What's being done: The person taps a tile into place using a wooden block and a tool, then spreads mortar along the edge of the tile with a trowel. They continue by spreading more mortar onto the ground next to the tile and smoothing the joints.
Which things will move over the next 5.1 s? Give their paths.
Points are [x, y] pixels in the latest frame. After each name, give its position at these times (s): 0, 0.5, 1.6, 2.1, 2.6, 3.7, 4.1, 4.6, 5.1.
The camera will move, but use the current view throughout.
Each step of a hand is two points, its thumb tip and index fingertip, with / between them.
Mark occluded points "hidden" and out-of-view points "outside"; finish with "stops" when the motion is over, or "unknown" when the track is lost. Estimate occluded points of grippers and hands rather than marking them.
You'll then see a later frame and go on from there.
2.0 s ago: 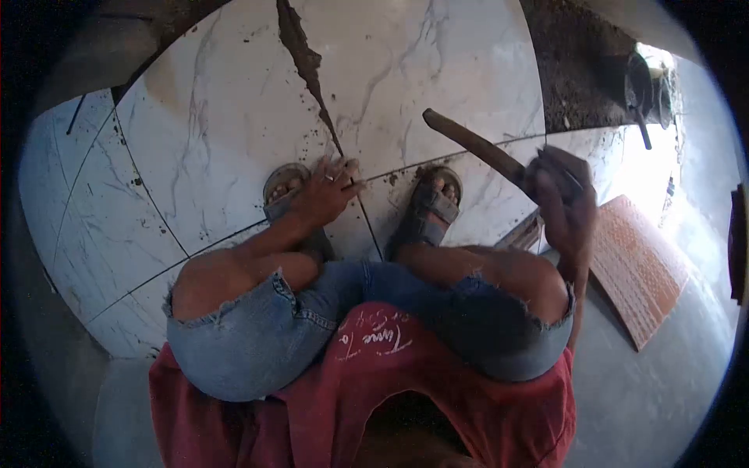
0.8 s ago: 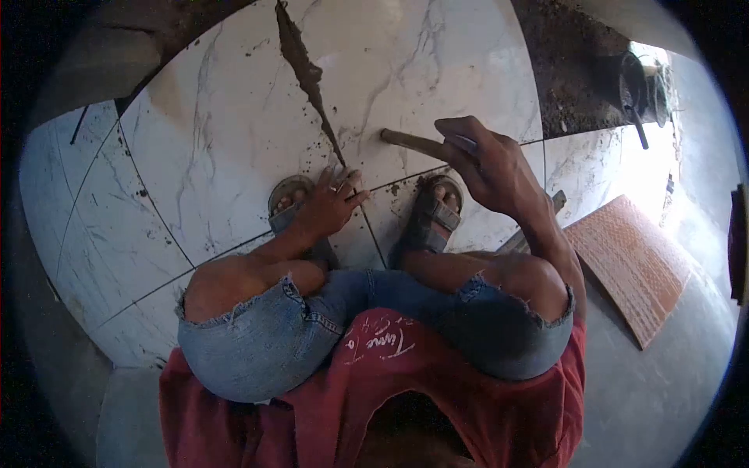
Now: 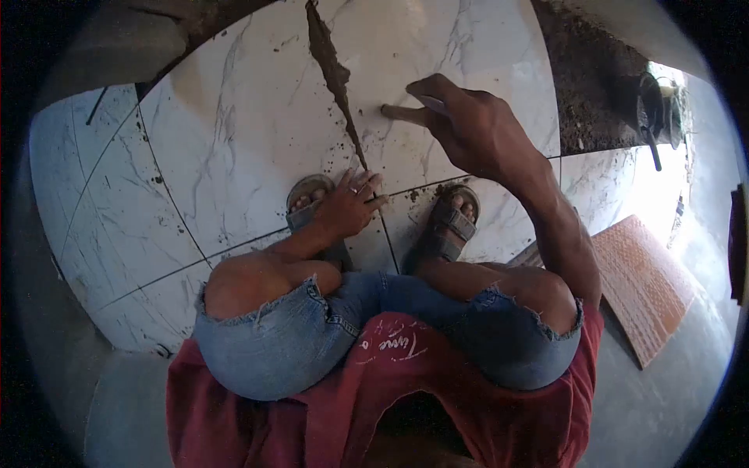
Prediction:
hatchet with wooden handle: [421, 117] [399, 76] [371, 0] outside outside [383, 1] [376, 2] outside outside
right hand: [433, 113]/[424, 82] [409, 48]/[408, 23] outside outside outside outside outside outside outside

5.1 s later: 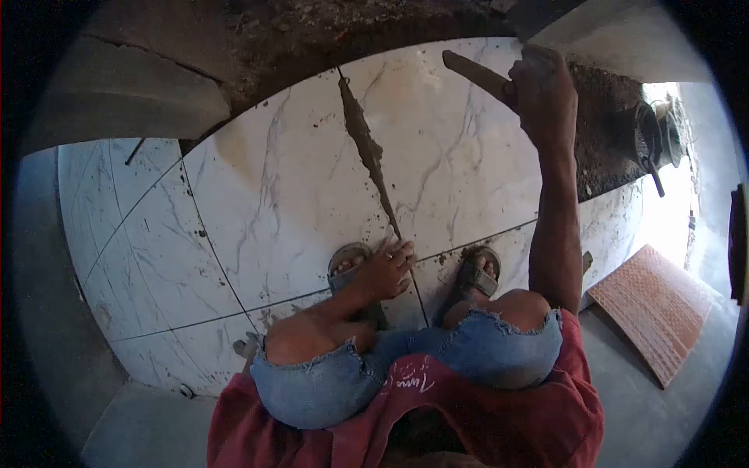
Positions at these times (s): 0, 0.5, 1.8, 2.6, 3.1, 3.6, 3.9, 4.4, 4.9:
hatchet with wooden handle: [493, 82] [516, 88] [455, 82] [409, 73] [398, 63] [395, 61] [378, 55] [386, 60] [383, 63]
left hand: [407, 277]/[413, 253] [406, 276]/[413, 251] [408, 278]/[413, 252] [408, 277]/[413, 252] [407, 278]/[412, 254] [408, 279]/[412, 258] [393, 229]/[396, 210] [345, 68]/[341, 63] [342, 53]/[341, 55]
right hand: [500, 74]/[505, 67] [533, 70]/[535, 68] [463, 64]/[470, 46] [409, 60]/[421, 40] [388, 25]/[390, 2] [391, 28]/[388, 14] [379, 22]/[376, 7] [388, 26]/[389, 13] [390, 23]/[393, 15]

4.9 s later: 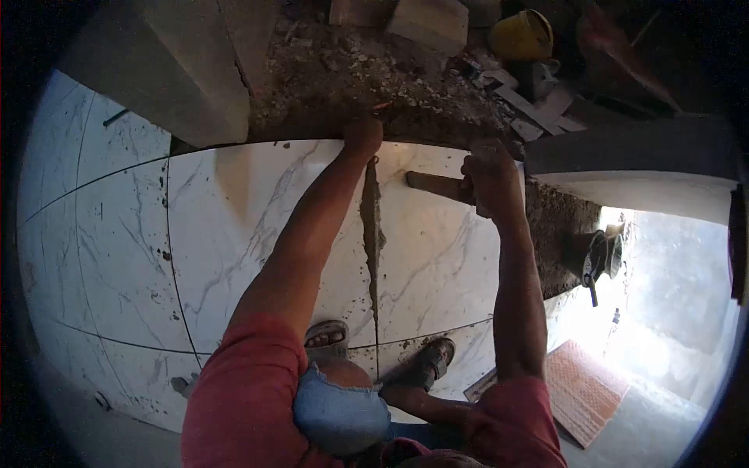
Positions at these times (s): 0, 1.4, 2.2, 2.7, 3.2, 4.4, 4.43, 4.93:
hatchet with wooden handle: [449, 187] [460, 204] [452, 216] [468, 211] [467, 203] [523, 192] [525, 190] [533, 189]
right hand: [476, 156]/[478, 146] [484, 187]/[486, 176] [464, 197]/[472, 196] [499, 193]/[503, 185] [497, 187]/[499, 186] [547, 184]/[550, 174] [548, 185]/[550, 177] [556, 185]/[555, 182]

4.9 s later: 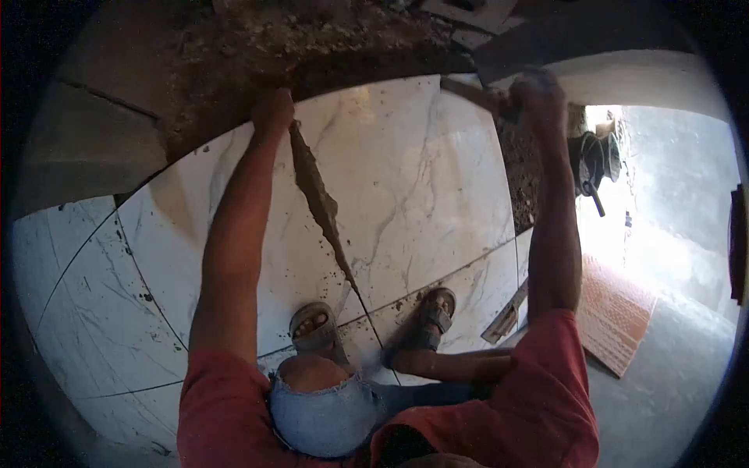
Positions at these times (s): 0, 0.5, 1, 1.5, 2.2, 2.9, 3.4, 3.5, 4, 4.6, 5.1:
hatchet with wooden handle: [487, 98] [493, 127] [442, 120] [439, 107] [497, 98] [524, 82] [527, 84] [508, 90] [512, 98] [520, 92] [517, 94]
left hand: [286, 93]/[284, 96] [282, 96]/[274, 94] [294, 102]/[284, 97] [296, 91]/[285, 81] [413, 163]/[415, 114] [408, 164]/[414, 115] [405, 166]/[411, 116] [407, 161]/[413, 111] stops
right hand: [513, 86]/[512, 83] [518, 103]/[515, 99] [466, 94]/[467, 78] [459, 70]/[458, 64] [506, 54]/[497, 55] [543, 64]/[535, 58] [554, 72]/[547, 65] [523, 68]/[517, 63] [539, 80]/[534, 76] [544, 75]/[539, 68] [541, 75]/[536, 68]

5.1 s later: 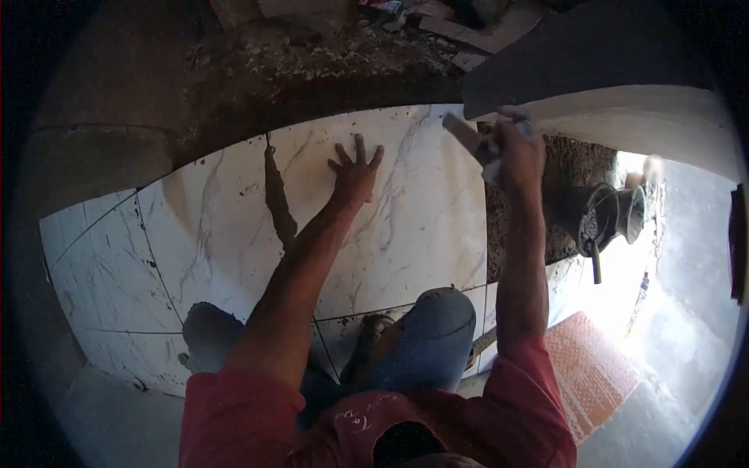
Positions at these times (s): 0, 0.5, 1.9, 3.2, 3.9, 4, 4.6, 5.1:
hatchet with wooden handle: [473, 140] [485, 163] [505, 292] [555, 304] stops
long flat mortar trowel (float): [483, 344] [483, 344] [483, 344] [477, 327] [486, 203] [485, 191] [502, 197] [523, 193]
left hand: [369, 193]/[381, 143] [368, 190]/[382, 142] [372, 197]/[386, 144] [395, 234]/[400, 176] stops
right hand: [500, 119]/[499, 109] [516, 141]/[514, 132] [522, 289]/[524, 284] [479, 346]/[482, 343] [502, 200]/[497, 214] [501, 191]/[498, 204] [528, 199]/[509, 201] [545, 200]/[531, 188]

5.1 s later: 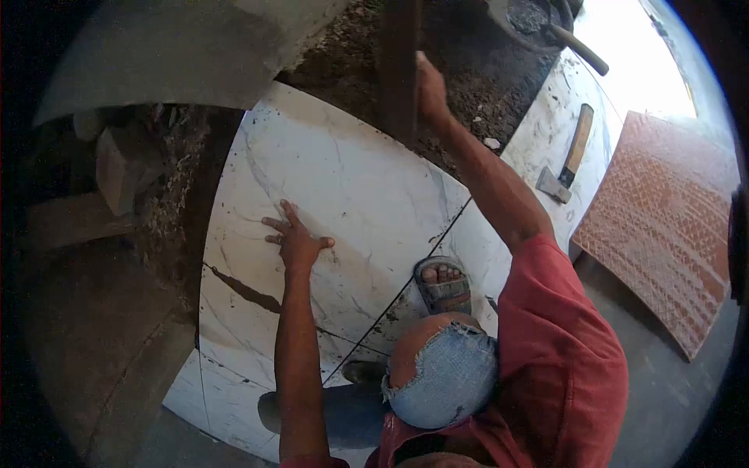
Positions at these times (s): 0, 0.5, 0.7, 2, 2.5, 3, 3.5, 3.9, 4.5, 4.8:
long flat mortar trowel (float): [400, 70] [453, 109] [457, 100] [421, 137] [410, 93] [385, 63] [375, 51] [403, 37] [433, 60] [389, 92]
right hand: [418, 52]/[395, 59] [461, 105]/[448, 108] [465, 90]/[458, 100] [414, 110]/[433, 129] [422, 76]/[424, 95] [390, 53]/[407, 65] [377, 37]/[397, 45] [413, 22]/[431, 32] [441, 49]/[453, 63] [402, 73]/[424, 92]

